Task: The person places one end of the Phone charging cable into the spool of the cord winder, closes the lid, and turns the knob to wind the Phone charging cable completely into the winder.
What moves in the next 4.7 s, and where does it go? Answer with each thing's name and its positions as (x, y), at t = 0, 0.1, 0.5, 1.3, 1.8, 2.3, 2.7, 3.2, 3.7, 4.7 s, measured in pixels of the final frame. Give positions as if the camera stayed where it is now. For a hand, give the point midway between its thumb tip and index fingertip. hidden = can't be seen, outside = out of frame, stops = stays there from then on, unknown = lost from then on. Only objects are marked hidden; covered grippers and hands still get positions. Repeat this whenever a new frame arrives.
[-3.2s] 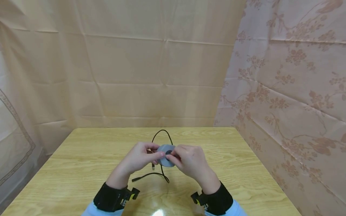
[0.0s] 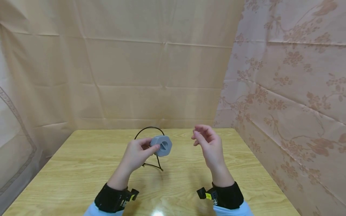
grey hexagonal cord winder: (162, 146) (162, 146) (162, 148) (165, 153) (166, 160) (167, 161) (166, 158) (166, 154) (167, 153) (167, 151)
black phone charging cable: (158, 161) (158, 161) (159, 163) (160, 167) (159, 173) (160, 174) (161, 172) (162, 169) (163, 166) (159, 134)
left hand: (160, 145) (160, 145) (160, 146) (163, 149) (165, 155) (166, 157) (165, 154) (165, 152) stops
right hand: (195, 131) (195, 131) (189, 135) (176, 149) (167, 161) (169, 163) (170, 160) (171, 157) (173, 156) (171, 154)

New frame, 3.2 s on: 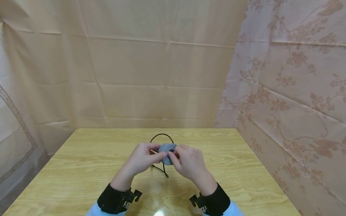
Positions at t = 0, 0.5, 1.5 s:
black phone charging cable: (164, 168) (165, 165) (161, 133)

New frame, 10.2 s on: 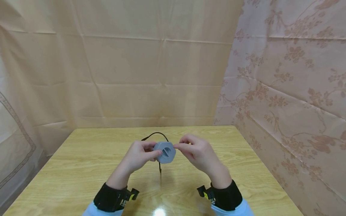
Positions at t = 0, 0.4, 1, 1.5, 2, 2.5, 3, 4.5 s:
grey hexagonal cord winder: (165, 152) (165, 158) (166, 160) (165, 155) stops
black phone charging cable: (161, 134) (164, 140) (166, 139) stops
right hand: (176, 148) (168, 161) (169, 161) (168, 157) (169, 155) (172, 154) (169, 153) (182, 144)

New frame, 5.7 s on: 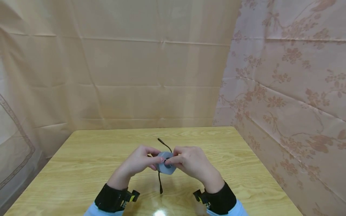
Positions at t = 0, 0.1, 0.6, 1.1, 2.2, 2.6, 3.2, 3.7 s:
grey hexagonal cord winder: (167, 163) (166, 164) (166, 161) (166, 157) (164, 150) (161, 146) (161, 149) (163, 150)
black phone charging cable: (168, 146) (168, 147) (168, 145) (168, 142) (167, 134) (160, 133) (162, 135) (163, 135)
left hand: (165, 158) (165, 159) (165, 156) (163, 153) (161, 147) (156, 145) (156, 146) (159, 147)
right hand: (168, 164) (169, 166) (168, 163) (167, 158) (166, 151) (174, 145) (178, 143) (170, 152)

